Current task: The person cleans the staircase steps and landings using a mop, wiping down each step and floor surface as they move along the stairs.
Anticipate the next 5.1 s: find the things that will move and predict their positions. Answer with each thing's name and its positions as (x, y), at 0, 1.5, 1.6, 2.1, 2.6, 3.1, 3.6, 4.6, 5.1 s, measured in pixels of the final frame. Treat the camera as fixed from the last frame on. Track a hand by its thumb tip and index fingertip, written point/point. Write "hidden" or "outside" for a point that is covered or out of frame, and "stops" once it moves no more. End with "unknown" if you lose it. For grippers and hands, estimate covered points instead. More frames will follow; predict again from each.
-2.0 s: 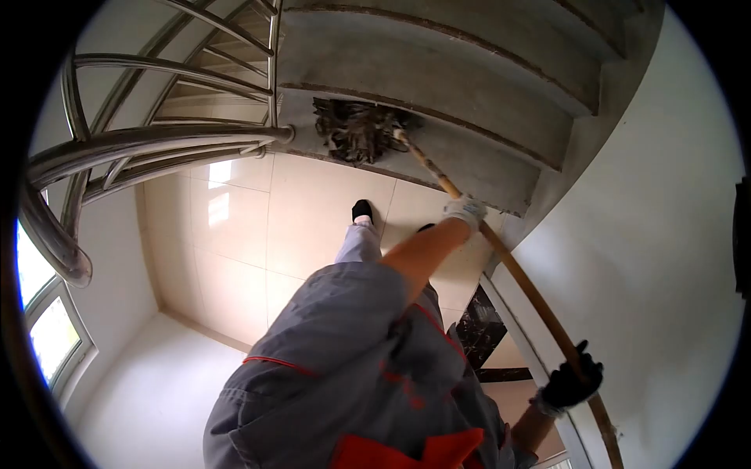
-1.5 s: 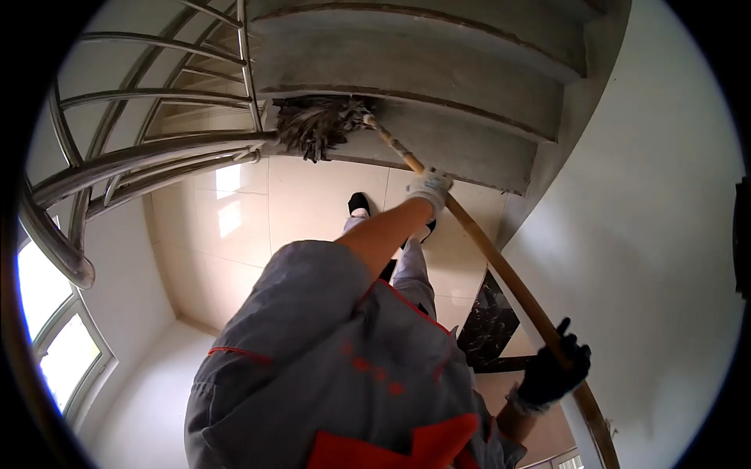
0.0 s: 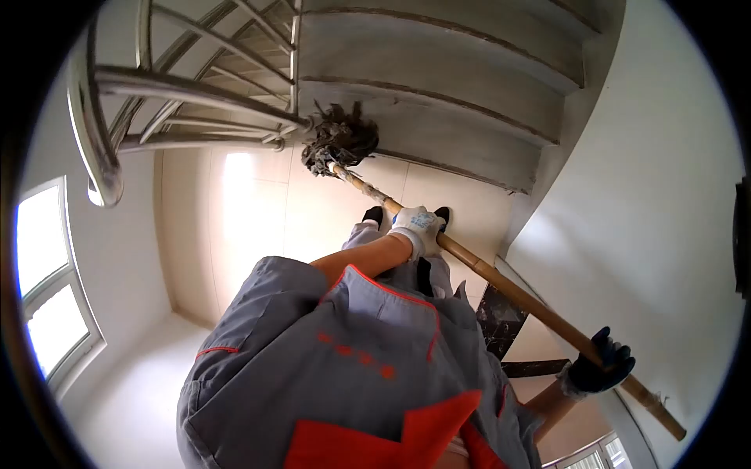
string mop with wooden handle: (448, 245) (458, 282) (481, 305) (509, 324) (483, 341) (474, 384) (466, 414) (463, 350) (448, 278)
left hand: (437, 248)/(435, 233) (452, 269)/(464, 264) (471, 285)/(484, 279) (500, 251)/(498, 264) (480, 291)/(477, 297) (479, 351)/(474, 350) (462, 391)/(459, 390) (474, 322)/(468, 323) (453, 316)/(445, 314)
right hand: (631, 359)/(621, 356) (473, 466)/(486, 446) outside outside outside outside outside (383, 454)/(391, 444) (314, 388)/(314, 382)

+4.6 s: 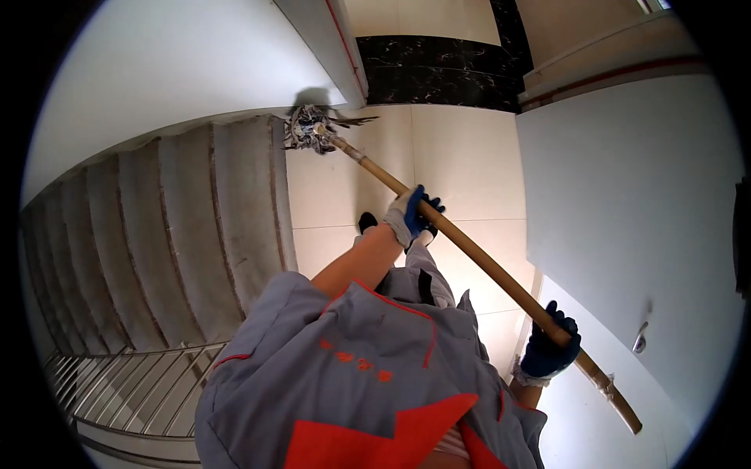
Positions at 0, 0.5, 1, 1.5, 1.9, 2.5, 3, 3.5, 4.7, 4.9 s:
string mop with wooden handle: (437, 219) (382, 224) (368, 225) (354, 234) (348, 242) (329, 247) (334, 218) (336, 235) (350, 245) (349, 258)
left hand: (421, 187)/(422, 195) (411, 224)/(412, 232) (362, 198)/(364, 208) (342, 210)/(347, 219) (362, 234)/(365, 239) (358, 239)/(357, 245) (328, 198)/(330, 206) (320, 200)/(322, 207) (341, 222)/(341, 228) (337, 235)/(336, 241)
right hand: (575, 337)/(566, 322) (537, 336)/(531, 335) (511, 319)/(502, 319) (503, 315)/(494, 316) (532, 307)/(522, 307) (498, 342)/(504, 329) (476, 324)/(482, 322) (468, 341)/(478, 336) (490, 329)/(498, 326) (503, 324)/(511, 319)

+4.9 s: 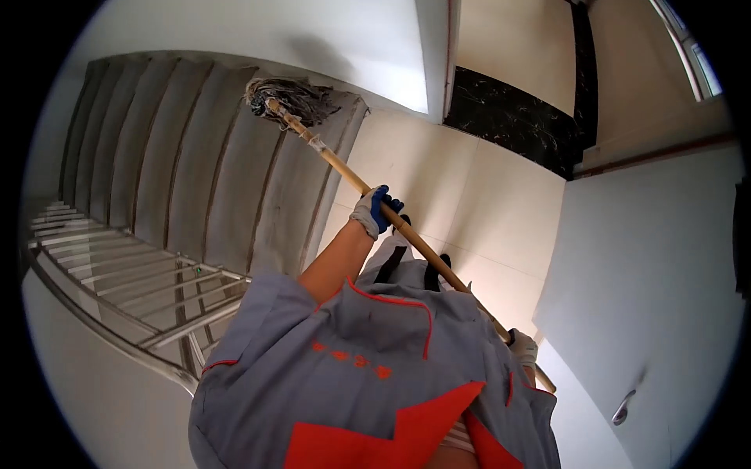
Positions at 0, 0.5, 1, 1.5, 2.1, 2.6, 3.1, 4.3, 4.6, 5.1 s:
string mop with wooden handle: (387, 211) (397, 265) (366, 343) (322, 403) (331, 413) (318, 416) (295, 425) (260, 419) (269, 417) (292, 412)
left hand: (386, 186)/(383, 192) (380, 233)/(380, 246) (366, 319)/(368, 320) (330, 383)/(332, 384) (333, 400)/(335, 399) (323, 399)/(326, 399) (310, 394)/(314, 394) (192, 431)/(183, 424) outside unknown
right hand: (500, 340)/(508, 339) (584, 319)/(587, 312) (558, 324)/(548, 312) (326, 396)/(313, 391) (336, 378)/(326, 374) (306, 401)/(296, 399) (251, 448)/(246, 446) (251, 408)/(249, 405) (264, 412)/(260, 409) (267, 400)/(262, 396)

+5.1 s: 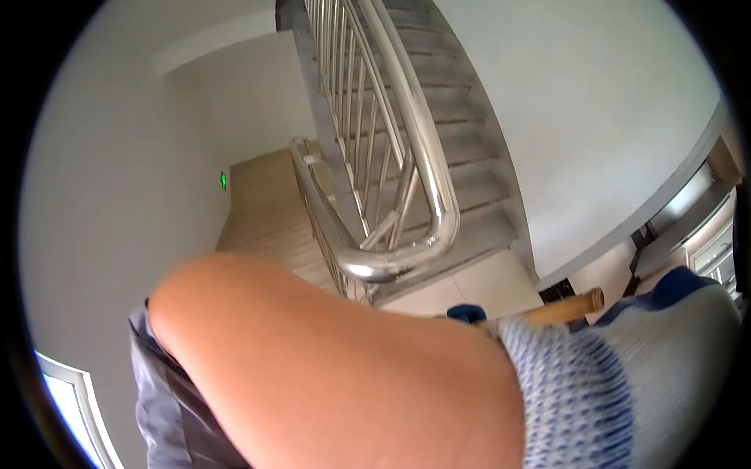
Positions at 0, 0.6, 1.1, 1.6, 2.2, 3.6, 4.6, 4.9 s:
string mop with wooden handle: (522, 319) (466, 305) (506, 284) (489, 308) (486, 301) (355, 368) (501, 363) (557, 336)
left hand: (572, 436)/(610, 416) (622, 379)/(647, 358) (648, 354)/(666, 334) (635, 404)/(636, 395) (586, 402)/(613, 362) (334, 357)/(336, 362) (457, 353)/(459, 356) (521, 325)/(520, 330)
right hand: (446, 308)/(443, 302) (475, 286)/(471, 280) (490, 276)/(487, 269) (496, 291)/(493, 283) (491, 290)/(488, 282) (561, 332)/(534, 318) (609, 364)/(608, 363) (650, 371)/(646, 366)

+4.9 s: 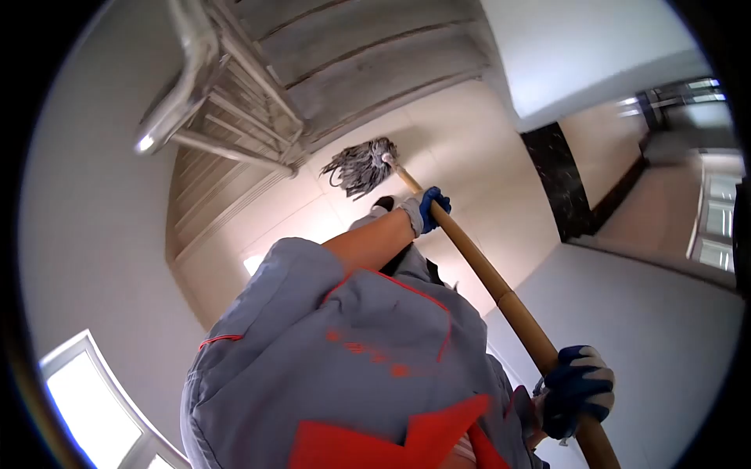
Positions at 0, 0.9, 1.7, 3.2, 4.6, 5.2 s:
string mop with wooden handle: (453, 231) (431, 275) (403, 262) (363, 221) (359, 137) (408, 143)
left hand: (439, 188)/(436, 194) (408, 242)/(410, 247) (387, 239)/(388, 246) (368, 207)/(372, 215) (383, 148)/(385, 153) (442, 157)/(449, 162)
right hand: (557, 425)/(569, 397) (636, 346)/(620, 356) (614, 324)/(603, 318) (564, 366)/(550, 344) (387, 118)/(381, 135) (504, 128)/(495, 146)

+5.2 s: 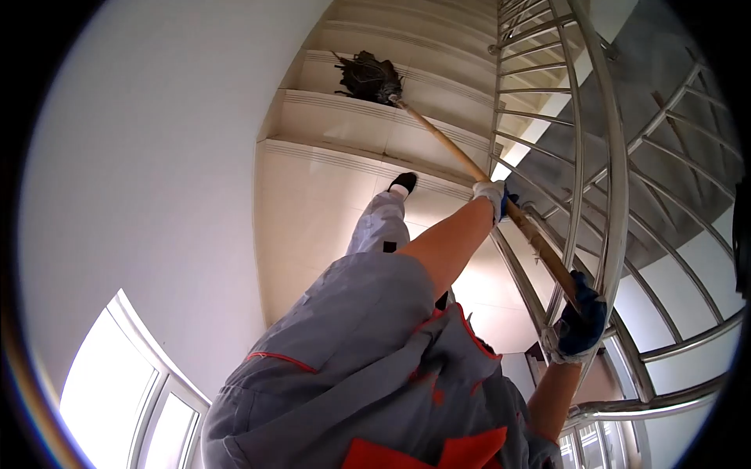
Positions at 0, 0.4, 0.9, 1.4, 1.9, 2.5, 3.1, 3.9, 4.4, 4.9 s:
string mop with wooden handle: (486, 182) (450, 169) (445, 166) (484, 180) (421, 160) (471, 163) (465, 172) (537, 187) (510, 160) (459, 137)
left hand: (499, 179)/(504, 186) (450, 156)/(451, 161) (445, 154)/(447, 160) (496, 175)/(497, 180) (419, 147)/(421, 154) (471, 152)/(473, 159) (466, 167)/(467, 174) (546, 182)/(548, 188) (514, 148)/(519, 154) (455, 122)/(460, 128)
right hand: (599, 302)/(585, 307) (548, 266)/(536, 266) (550, 275)/(534, 269) (597, 281)/(586, 274) (511, 255)/(506, 241) (581, 253)/(570, 243) (561, 283)/(556, 260) (621, 333)/(638, 304) (637, 289)/(636, 256) (584, 236)/(585, 208)

